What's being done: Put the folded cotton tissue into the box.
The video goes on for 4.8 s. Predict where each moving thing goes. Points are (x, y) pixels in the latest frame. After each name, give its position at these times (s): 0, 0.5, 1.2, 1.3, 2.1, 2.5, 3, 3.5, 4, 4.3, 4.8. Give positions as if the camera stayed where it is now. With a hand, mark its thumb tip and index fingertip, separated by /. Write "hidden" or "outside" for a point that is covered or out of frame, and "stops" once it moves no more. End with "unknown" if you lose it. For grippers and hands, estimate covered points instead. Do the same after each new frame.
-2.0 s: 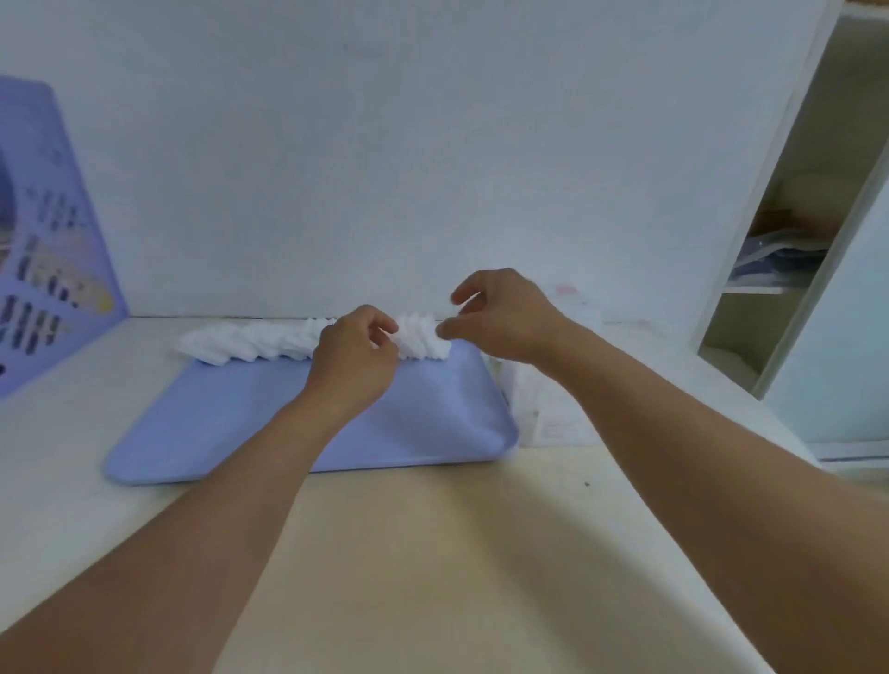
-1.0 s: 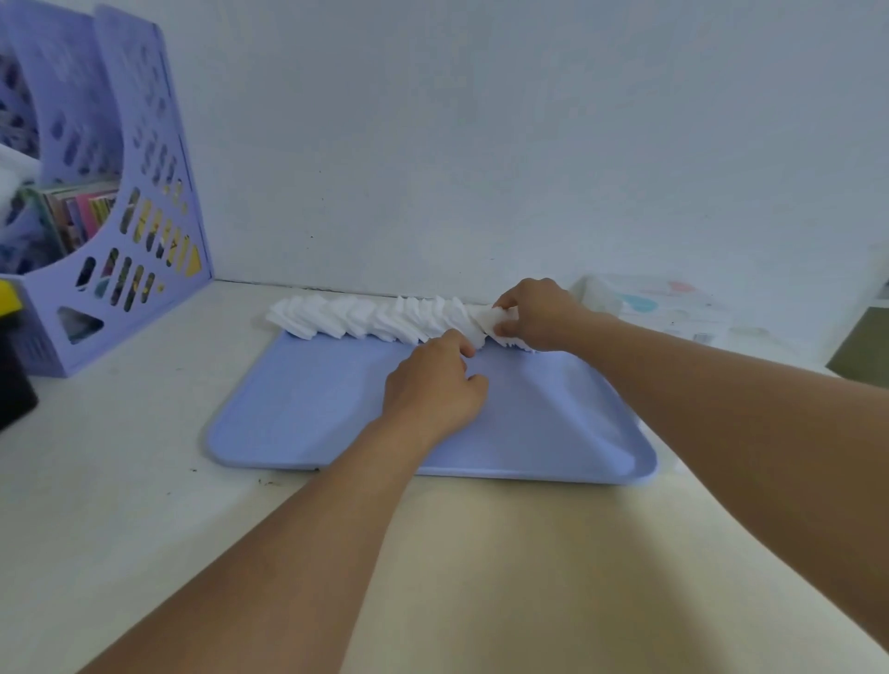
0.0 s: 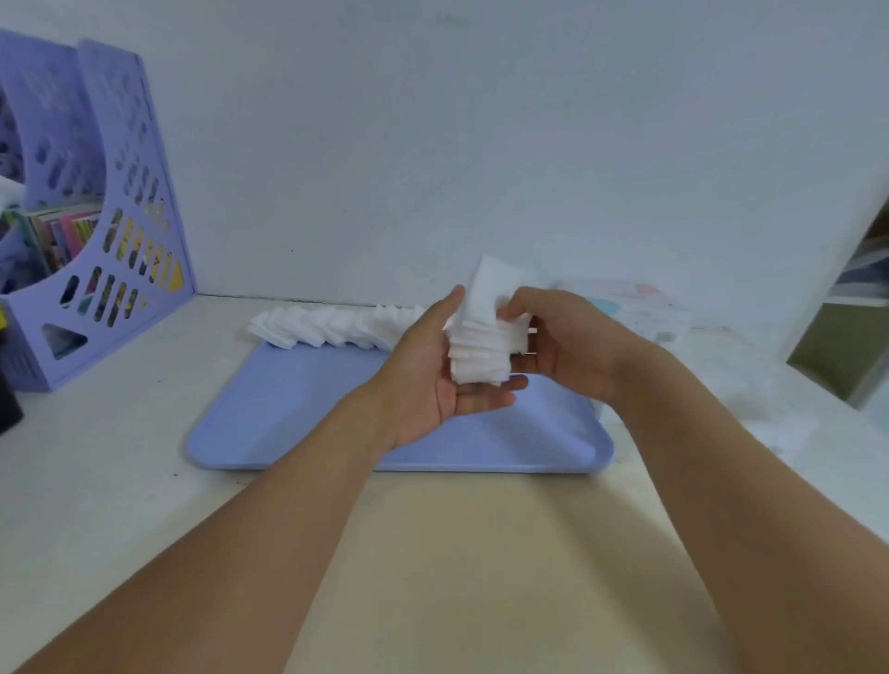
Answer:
stack of folded white cotton tissues: (486, 327) (524, 344) (533, 346) (533, 348) (544, 338) (539, 349) (533, 345) (534, 345) (541, 334) (533, 339) (526, 327)
left hand: (477, 297)/(515, 335) (508, 390)/(528, 359) (495, 381)/(532, 363) (496, 377)/(533, 363) (508, 387)/(530, 363) (508, 378)/(544, 360) (507, 375)/(534, 359) (507, 377)/(531, 363) (496, 369)/(517, 355) (499, 368)/(518, 346) (494, 337)/(504, 322)
right hand: (498, 318)/(489, 317) (531, 343)/(521, 332) (546, 341)/(529, 328) (548, 344)/(532, 329) (569, 336)/(552, 320) (556, 352)/(535, 337) (550, 352)/(534, 327) (557, 347)/(544, 330) (578, 322)/(567, 308) (562, 341)/(555, 329) (541, 347)/(533, 332)

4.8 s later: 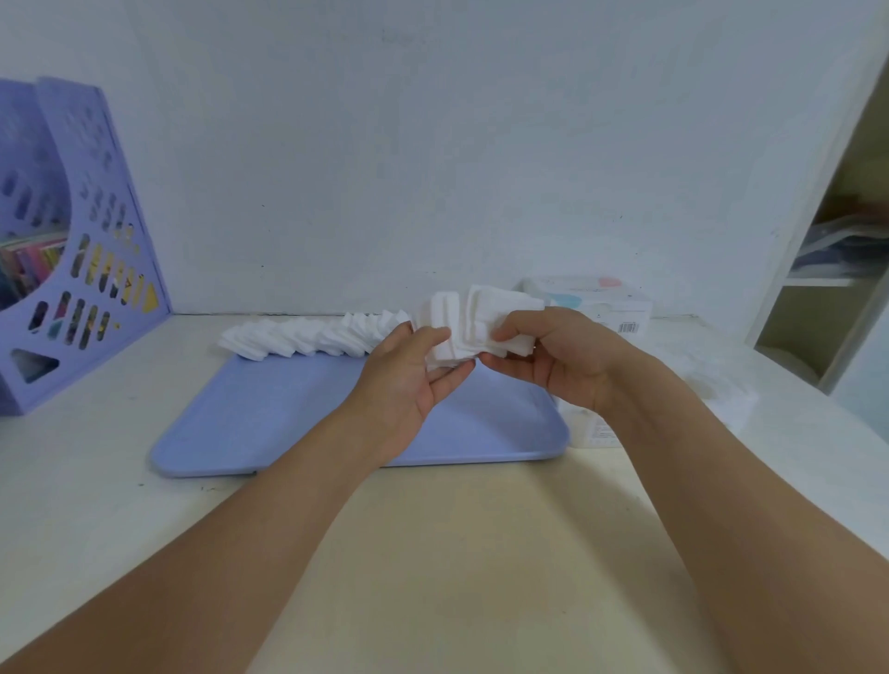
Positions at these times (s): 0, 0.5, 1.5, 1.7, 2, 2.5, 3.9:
left hand: (445, 334)/(456, 320) (440, 312)/(459, 310) (435, 335)/(447, 323) (453, 340)/(464, 325) (451, 335)/(466, 329) (460, 347)/(466, 324) (462, 351)/(469, 336)
right hand: (489, 340)/(481, 327) (478, 341)/(477, 324) (496, 325)/(496, 316) (483, 337)/(483, 333) (491, 345)/(483, 337) (497, 327)/(492, 327) (501, 318)/(496, 323)

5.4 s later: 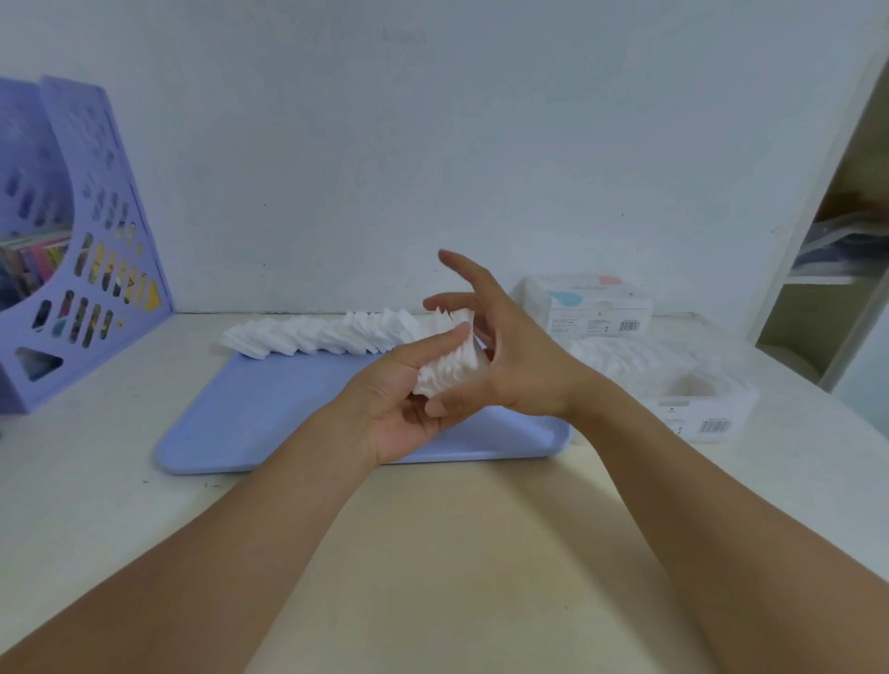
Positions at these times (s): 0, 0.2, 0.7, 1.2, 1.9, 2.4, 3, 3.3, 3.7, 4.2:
stack of folded white cotton tissues: (450, 361) (447, 367) (459, 379) (567, 346) (687, 396) hidden hidden hidden hidden hidden
left hand: (472, 334)/(483, 336) (470, 324)/(491, 334) (479, 409)/(511, 374) (578, 357)/(575, 328) (633, 412)/(606, 422) (627, 414)/(605, 412) (348, 366)/(358, 350) (348, 377)/(348, 341) (356, 375)/(349, 344) (360, 375)/(351, 345)
right hand: (434, 410)/(440, 265) (429, 413)/(424, 291) (482, 400)/(431, 327) (563, 342)/(550, 347) (655, 398)/(696, 374) (646, 387)/(668, 333) (403, 383)/(427, 330) (379, 351)/(401, 303) (379, 349)/(394, 309) (399, 330)/(401, 326)

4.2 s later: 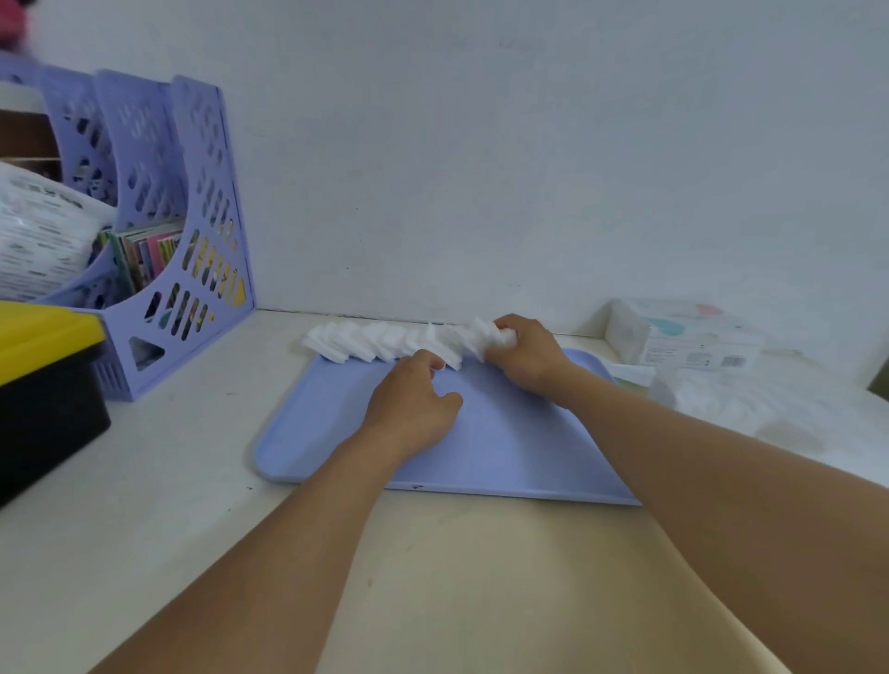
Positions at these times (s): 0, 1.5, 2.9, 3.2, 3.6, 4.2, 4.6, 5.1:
stack of folded white cotton tissues: (485, 338) (499, 367) (397, 327) (424, 376) (452, 368) (508, 370) (453, 347) (456, 370)
left hand: (451, 392)/(440, 359) (491, 355)/(491, 346) (400, 336)/(401, 328) (416, 372)/(431, 366) (448, 364)/(452, 360) (492, 365)/(522, 351) (441, 341)/(448, 334) (444, 366)/(449, 370)
right hand: (487, 347)/(488, 343) (558, 398)/(554, 387) (547, 351)/(536, 360) (483, 380)/(474, 371) (517, 371)/(514, 364) (516, 372)/(526, 331) (522, 354)/(527, 338) (510, 411)/(514, 398)

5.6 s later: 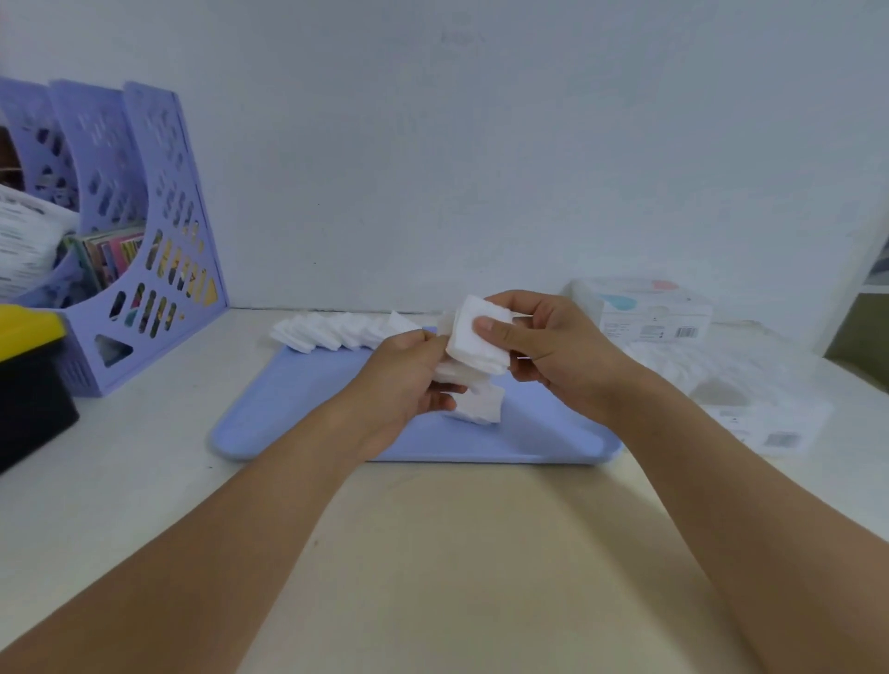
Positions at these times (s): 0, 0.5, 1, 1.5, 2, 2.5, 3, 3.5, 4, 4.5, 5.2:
stack of folded white cotton tissues: (474, 343) (480, 357) (475, 354) (469, 347) (478, 354) (468, 332) (416, 350) (477, 367) (475, 365) (500, 330) (689, 355)
left hand: (458, 341)/(469, 349) (452, 354)/(477, 356) (455, 322)/(486, 342) (439, 335)/(463, 346) (457, 331)/(483, 346) (459, 324)/(465, 325) (415, 345)/(417, 337) (474, 360)/(498, 350) (468, 352)/(498, 345) (490, 330)/(467, 304) (687, 362)/(628, 297)
right hand: (478, 326)/(472, 324) (478, 343)/(471, 335) (468, 336)/(485, 326) (500, 308)/(511, 308) (478, 337)/(491, 339) (497, 278)/(485, 277) (470, 420)/(482, 416) (482, 361)/(478, 345) (471, 343)/(473, 341) (498, 321)/(491, 304) (684, 359)/(670, 381)

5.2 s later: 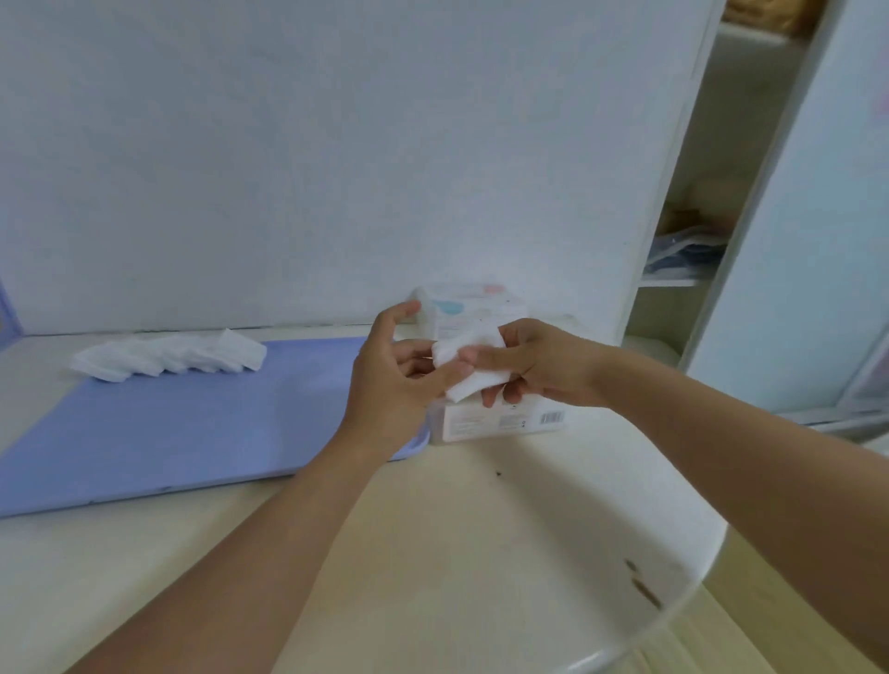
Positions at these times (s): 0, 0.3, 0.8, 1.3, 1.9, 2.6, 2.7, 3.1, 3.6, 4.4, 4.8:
stack of folded white cotton tissues: (469, 356) (510, 347) (486, 388) hidden hidden hidden hidden hidden hidden hidden hidden
stack of folded white cotton tissues: (232, 352) (232, 352) (232, 352) (232, 352) (232, 352) (232, 352) (232, 352) (216, 349) (245, 331) (309, 363) (314, 361)
left hand: (466, 362)/(423, 308) (475, 405)/(455, 390) (469, 401)/(445, 415) (467, 400)/(435, 418) (467, 403)/(434, 420) (154, 397)/(164, 380) (151, 397)/(147, 379) (170, 395)/(153, 379) (232, 344)/(251, 352) (285, 377)/(303, 373) (295, 361)/(321, 359)
right hand: (462, 360)/(460, 378) (489, 332)/(505, 341) (453, 383)/(487, 370) (475, 384)/(495, 364) (493, 384)/(503, 334) (239, 385)/(261, 336) (210, 381)/(238, 329) (223, 364)/(239, 350) (249, 339)/(240, 325) (312, 354)/(313, 361) (297, 324)/(330, 307)

